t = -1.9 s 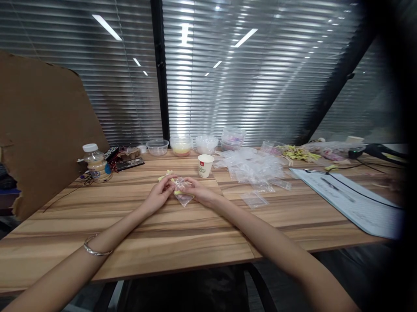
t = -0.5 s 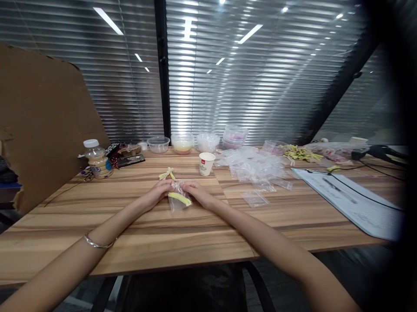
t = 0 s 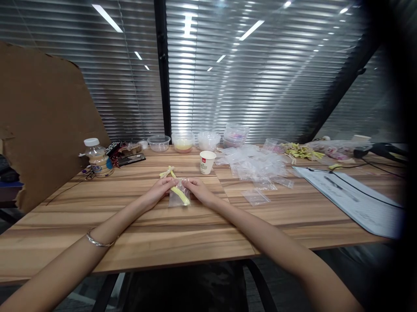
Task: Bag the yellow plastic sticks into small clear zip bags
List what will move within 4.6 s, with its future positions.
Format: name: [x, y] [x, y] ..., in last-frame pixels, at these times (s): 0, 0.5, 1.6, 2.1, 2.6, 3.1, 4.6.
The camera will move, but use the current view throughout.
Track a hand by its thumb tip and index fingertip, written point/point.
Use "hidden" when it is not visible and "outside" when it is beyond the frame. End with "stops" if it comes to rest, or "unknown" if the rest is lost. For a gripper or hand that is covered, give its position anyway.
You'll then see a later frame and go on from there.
left hand: [178, 182]/[179, 185] [178, 182]/[180, 184] [177, 181]/[178, 184] [178, 183]/[176, 188] [176, 189]/[174, 192] [177, 190]/[172, 194] [182, 185]/[179, 192]

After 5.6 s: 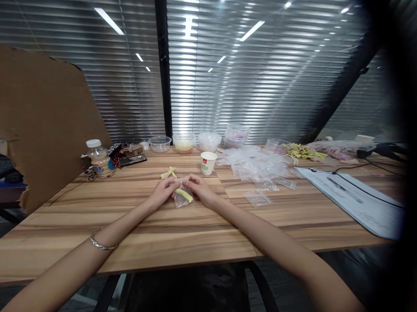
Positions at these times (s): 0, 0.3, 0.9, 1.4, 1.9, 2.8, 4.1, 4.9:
small clear zip bag: [182, 194] [183, 186] [178, 178] [177, 179] [176, 180] [178, 178] [182, 186] [178, 178]
yellow plastic stick: [184, 194] [185, 187] [176, 177] [178, 178] [178, 179] [178, 179] [181, 185] [182, 177]
left hand: [182, 182]/[181, 188] [183, 183]/[180, 192] [178, 178]/[179, 183] [176, 177]/[177, 181] [176, 176]/[177, 180] [176, 177]/[178, 178] [184, 184]/[185, 189] [175, 177]/[177, 185]
right hand: [185, 181]/[189, 185] [190, 175]/[191, 181] [185, 180]/[184, 181] [183, 183]/[183, 189] [183, 185]/[182, 190] [182, 184]/[179, 186] [184, 183]/[180, 191] [187, 180]/[188, 181]

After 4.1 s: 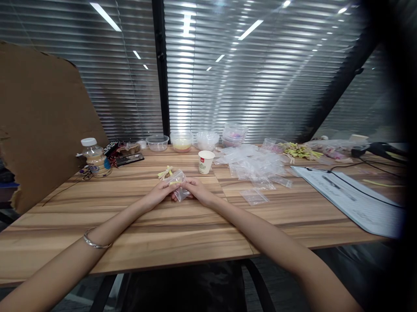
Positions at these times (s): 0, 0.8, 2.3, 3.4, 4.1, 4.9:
small clear zip bag: [179, 185] [175, 177] [178, 179] [170, 182] stops
left hand: [181, 183]/[182, 188] [172, 176]/[174, 184] [177, 182]/[173, 192] [169, 176]/[167, 182] [170, 175]/[170, 180] [171, 176]/[169, 183]
right hand: [181, 182]/[176, 190] [184, 179]/[185, 180] [188, 173]/[187, 173] [182, 186]/[180, 189] [177, 193]/[181, 194] [181, 187]/[182, 190]

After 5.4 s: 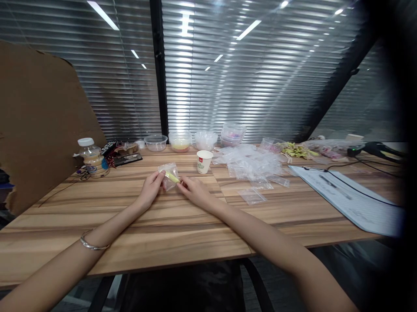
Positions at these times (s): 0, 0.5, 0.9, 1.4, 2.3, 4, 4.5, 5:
small clear zip bag: [169, 176] [170, 176] [171, 175] [173, 174] [182, 169] stops
yellow plastic stick: [172, 177] [172, 176] [172, 175] [173, 173] [181, 170] stops
small clear zip bag: hidden hidden hidden hidden hidden [228, 155] [226, 143] [181, 175]
left hand: [165, 172]/[166, 182] [167, 172]/[169, 177] [165, 172]/[165, 169] [166, 174]/[167, 170] [169, 182]/[173, 179] [161, 173]/[159, 168] unknown
right hand: [179, 184]/[181, 186] [180, 183]/[180, 183] [180, 184]/[180, 185] [185, 176]/[184, 181] [209, 166]/[208, 157] [238, 154]/[236, 151] [228, 154]/[229, 152] [189, 180]/[183, 181]

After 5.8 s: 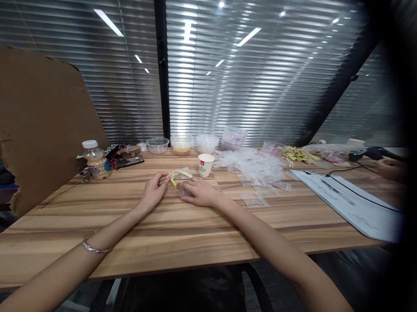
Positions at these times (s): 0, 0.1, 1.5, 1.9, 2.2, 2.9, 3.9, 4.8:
pale yellow plastic stick: [169, 176] [169, 176] [170, 174] [163, 172] [167, 174] [168, 173] [178, 184] [179, 186]
small clear zip bag: [185, 189] [185, 189] [178, 183] [177, 181] [176, 182] [176, 182] [181, 184] [181, 186]
left hand: [170, 179]/[171, 177] [170, 179]/[170, 177] [176, 181]/[176, 180] [170, 177]/[172, 177] [172, 178]/[166, 172] [173, 179]/[167, 172] [180, 191]/[182, 176] [180, 194]/[182, 178]
right hand: [183, 199]/[178, 186] [183, 198]/[178, 185] [186, 186]/[183, 180] stops

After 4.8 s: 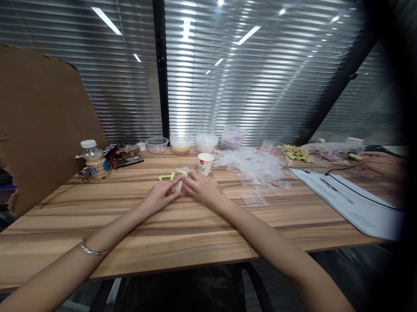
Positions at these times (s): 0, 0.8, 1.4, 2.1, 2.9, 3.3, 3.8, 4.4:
pale yellow plastic stick: [179, 185] [179, 181] [179, 182] [180, 183] [179, 183] [179, 183] [178, 183] [174, 176]
left hand: [179, 193]/[182, 178] [177, 189]/[177, 190] [170, 189]/[179, 188] [172, 190]/[182, 184] [177, 192]/[181, 189] [176, 191]/[180, 191] [175, 189]/[179, 188] [169, 178]/[170, 177]
right hand: [186, 184]/[184, 180] [186, 184]/[184, 178] [186, 184]/[183, 173] [187, 184]/[183, 180] [186, 186]/[186, 184] [186, 186]/[186, 184] [186, 186]/[181, 179] [186, 185]/[185, 170]

